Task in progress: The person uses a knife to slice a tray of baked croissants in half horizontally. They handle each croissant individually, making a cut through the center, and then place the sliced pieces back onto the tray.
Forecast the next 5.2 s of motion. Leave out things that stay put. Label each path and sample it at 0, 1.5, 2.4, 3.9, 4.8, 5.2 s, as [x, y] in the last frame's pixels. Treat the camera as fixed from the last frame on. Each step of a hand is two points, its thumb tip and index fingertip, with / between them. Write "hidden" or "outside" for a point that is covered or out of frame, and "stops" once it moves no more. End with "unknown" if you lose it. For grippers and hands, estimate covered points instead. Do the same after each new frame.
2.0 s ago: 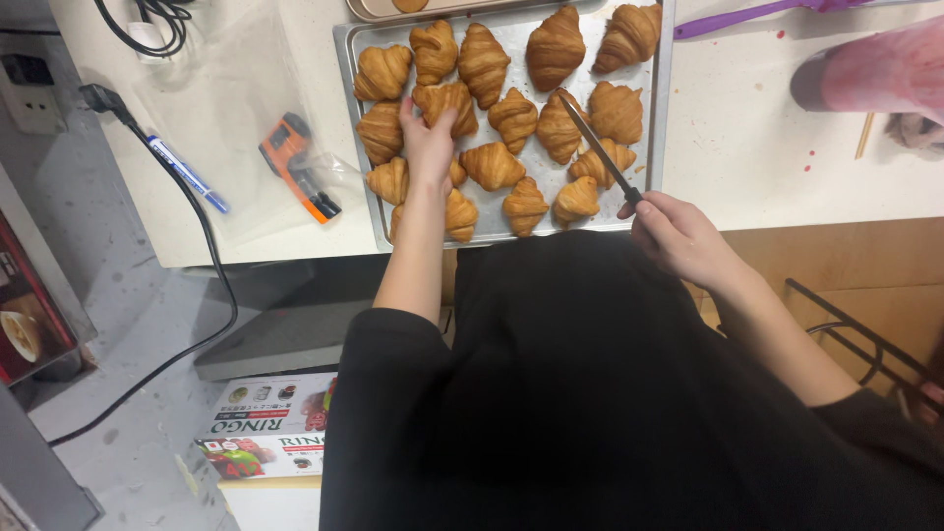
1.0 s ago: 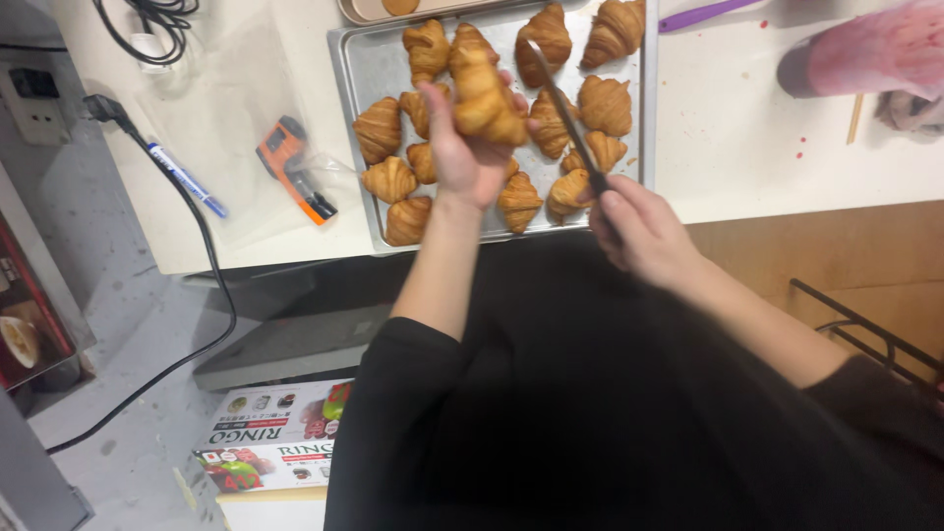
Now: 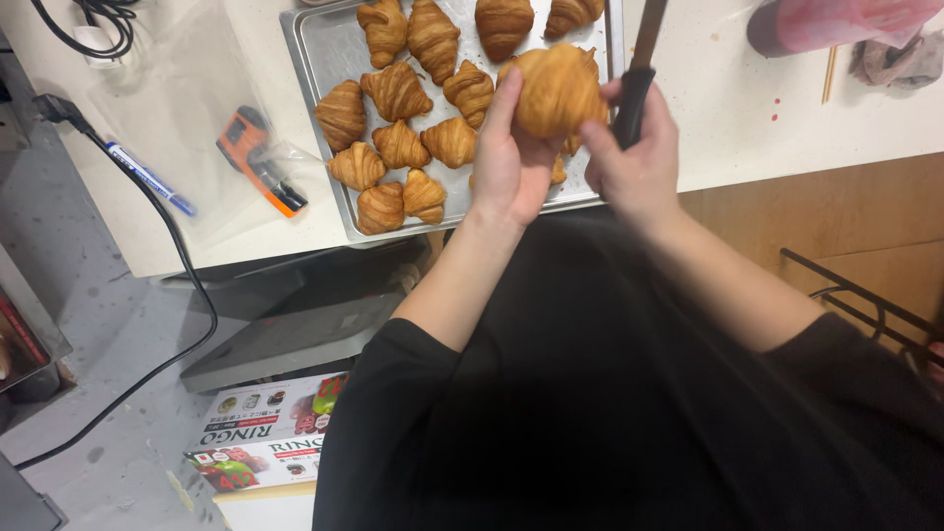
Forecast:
black-handled knife: [645, 47] [552, 128] [527, 120] [518, 132] [596, 121] [584, 121]
golden croissant: [556, 90] [511, 87] [496, 85] [477, 73] [339, 43] [347, 50]
golden croissant: [341, 114] [341, 114] [341, 114] [341, 114] [341, 114] [336, 88]
left hand: [503, 78]/[536, 62] [468, 56]/[520, 58] [446, 51]/[479, 15] [428, 50]/[473, 18] [366, 65]/[306, 27] [380, 91]/[333, 72]
right hand: [583, 122]/[607, 95] [572, 170]/[560, 185] [544, 154]/[540, 161] [535, 153]/[541, 166] [620, 153]/[612, 176] [611, 154]/[598, 174]

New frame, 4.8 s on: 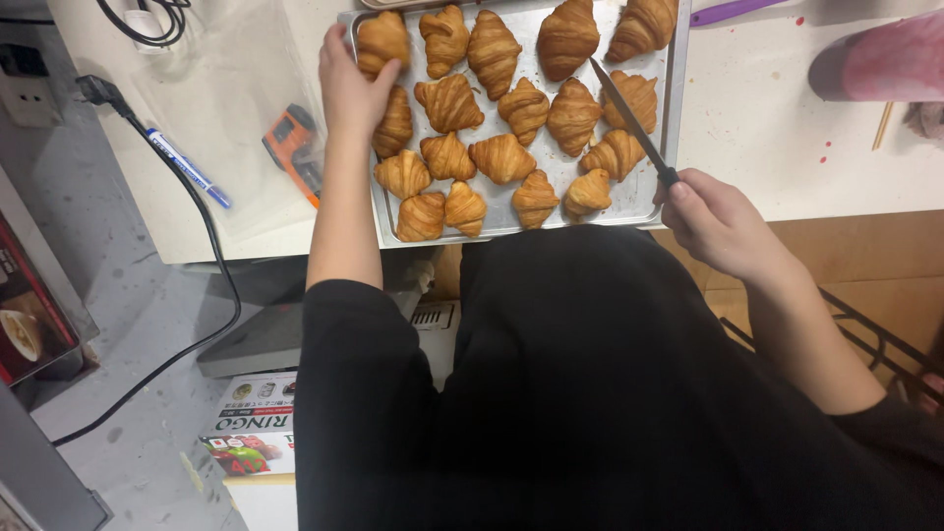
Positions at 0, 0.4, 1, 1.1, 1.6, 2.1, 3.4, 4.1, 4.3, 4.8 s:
black-handled knife: [652, 152] [645, 155] [767, 103] [776, 88] [664, 189] [656, 191] [604, 163] [589, 168] [582, 153] [556, 155]
golden croissant: [382, 41] [403, 66] stops
golden croissant: [394, 122] [386, 100] [687, 219] [700, 226] [657, 211] [661, 209] [626, 173] [587, 160] [596, 158] [532, 143]
left hand: [406, 65]/[347, 21] [424, 98]/[375, 73] [603, 160]/[611, 142] [641, 182]/[643, 150] [566, 124]/[605, 103] [585, 120]/[612, 111] [528, 90]/[552, 49] [511, 86]/[545, 61] [512, 86]/[546, 61] [466, 86]/[495, 64]
right hand: [676, 188]/[661, 208] [671, 193]/[651, 209] [703, 179]/[709, 151] [704, 167]/[721, 142] [688, 235]/[654, 243] [679, 236]/[652, 240] [623, 194]/[614, 199] [607, 188]/[601, 200] [597, 178]/[595, 190] [575, 177]/[577, 193]

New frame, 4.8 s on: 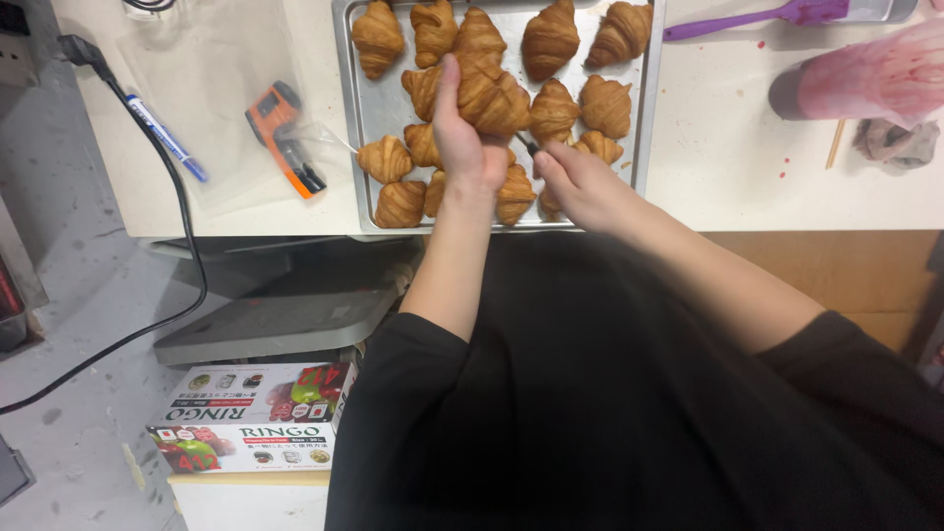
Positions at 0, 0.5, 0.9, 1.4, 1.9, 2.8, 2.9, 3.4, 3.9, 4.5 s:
black-handled knife: [522, 140] [611, 162] [611, 160] [619, 168] [630, 149] [598, 175] [597, 173] [594, 169] [587, 163] [576, 159]
golden croissant: [488, 97] [381, 94] [382, 120] stops
golden croissant: [422, 143] [422, 143] [422, 143] [438, 144] [553, 176] [569, 133] [569, 132] [568, 130] [566, 125] [543, 107]
left hand: [441, 67]/[471, 53] [410, 92]/[357, 73] [466, 167]/[425, 133] [464, 160]/[428, 111] [525, 195]/[529, 94] [529, 86]/[565, 69] [528, 85]/[563, 68] [523, 83]/[554, 71] [517, 76]/[550, 57] [499, 67]/[536, 43]
right hand: [538, 159]/[541, 179] [635, 182]/[627, 210] [637, 183]/[629, 212] [648, 193]/[634, 219] [656, 192]/[619, 213] [621, 222]/[598, 227] [619, 222]/[596, 226] [611, 212]/[597, 213] [603, 205]/[591, 208] [590, 198]/[581, 198]

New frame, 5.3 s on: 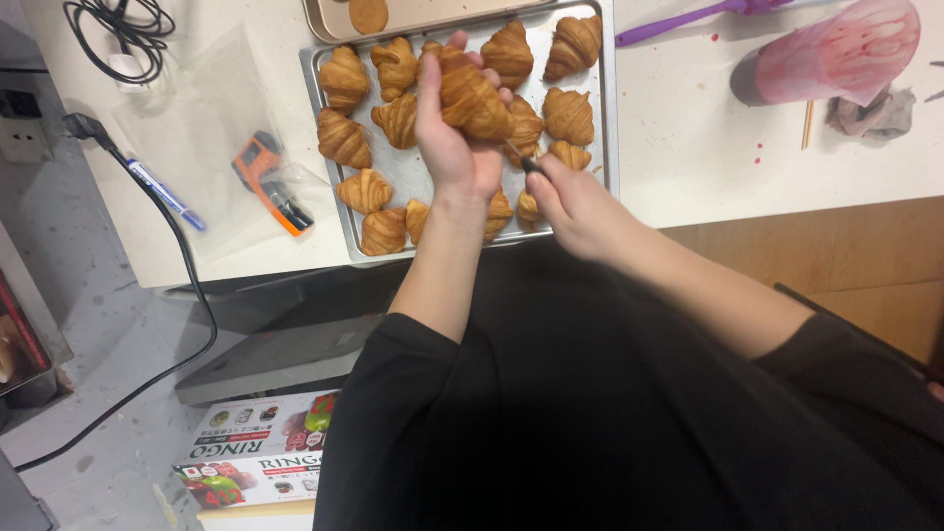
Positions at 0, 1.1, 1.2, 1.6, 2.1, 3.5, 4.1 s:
black-handled knife: [518, 152] [514, 161] [532, 187] [585, 173] [578, 176] [611, 108] [547, 156]
golden croissant: [469, 96] [457, 113] [429, 121] [412, 166] stops
golden croissant: [364, 190] [364, 190] [364, 190] [364, 190] [356, 187] [503, 154] [490, 152]
left hand: [430, 60]/[465, 34] [412, 79]/[444, 64] [383, 94]/[416, 81] [426, 153]/[396, 152] [384, 171]/[339, 173] [464, 104]/[512, 96] [444, 83]/[494, 77]
right hand: [531, 174]/[537, 185] [533, 188]/[542, 196] [564, 210]/[571, 222] [615, 194]/[612, 219] [608, 202]/[605, 225] [566, 189]/[581, 157] [574, 189]/[554, 205]

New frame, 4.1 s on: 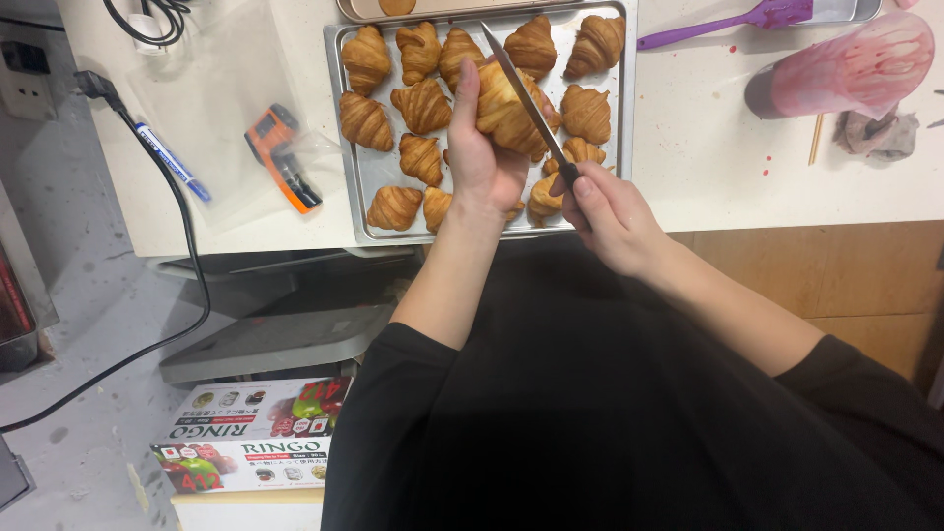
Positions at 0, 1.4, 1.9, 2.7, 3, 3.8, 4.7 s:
black-handled knife: [555, 148] [537, 136] [531, 153] [524, 146] [523, 146] [522, 146] [591, 183]
golden croissant: [513, 106] [510, 102] [494, 102] [487, 96] [485, 98] [490, 104] [374, 175]
left hand: [461, 66]/[510, 67] [452, 61]/[494, 50] [435, 56]/[481, 44] [427, 63]/[477, 48] [426, 64]/[475, 47] [433, 68]/[480, 59] [416, 202]/[370, 178]
right hand: [579, 181]/[557, 198] [561, 174]/[546, 194] [553, 183]/[545, 197] [541, 168]/[541, 181] [539, 166]/[539, 180] [534, 161]/[540, 177] [623, 204]/[616, 230]

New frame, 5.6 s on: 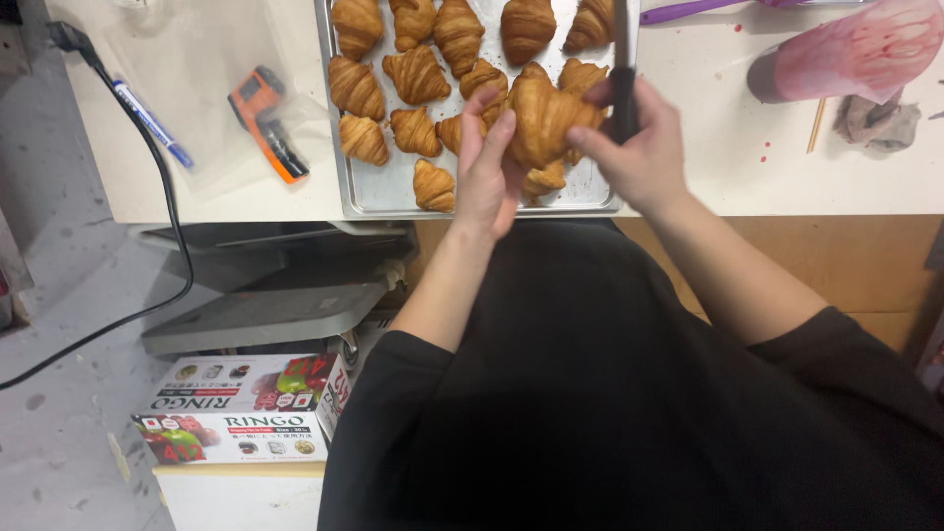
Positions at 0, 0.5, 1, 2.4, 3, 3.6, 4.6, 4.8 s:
black-handled knife: [621, 52] [580, 80] [534, 132] [528, 90] [522, 94] [526, 114] [534, 175] [571, 145]
golden croissant: [547, 118] [516, 89] [484, 59] [504, 54] [491, 43] [499, 51] [379, 175] [393, 187]
left hand: [503, 117]/[497, 90] [473, 68]/[521, 64] [431, 25]/[489, 23] [449, 29]/[486, 17] [440, 17]/[487, 10] [441, 31]/[478, 10] [345, 179]/[357, 160] [372, 182]/[367, 187]
right hand: [569, 134]/[594, 97] [608, 114]/[576, 133] [556, 167]/[539, 172] [550, 129]/[543, 147] [543, 124]/[545, 144] [541, 137]/[542, 150] [569, 186]/[568, 213] [604, 158]/[597, 187]

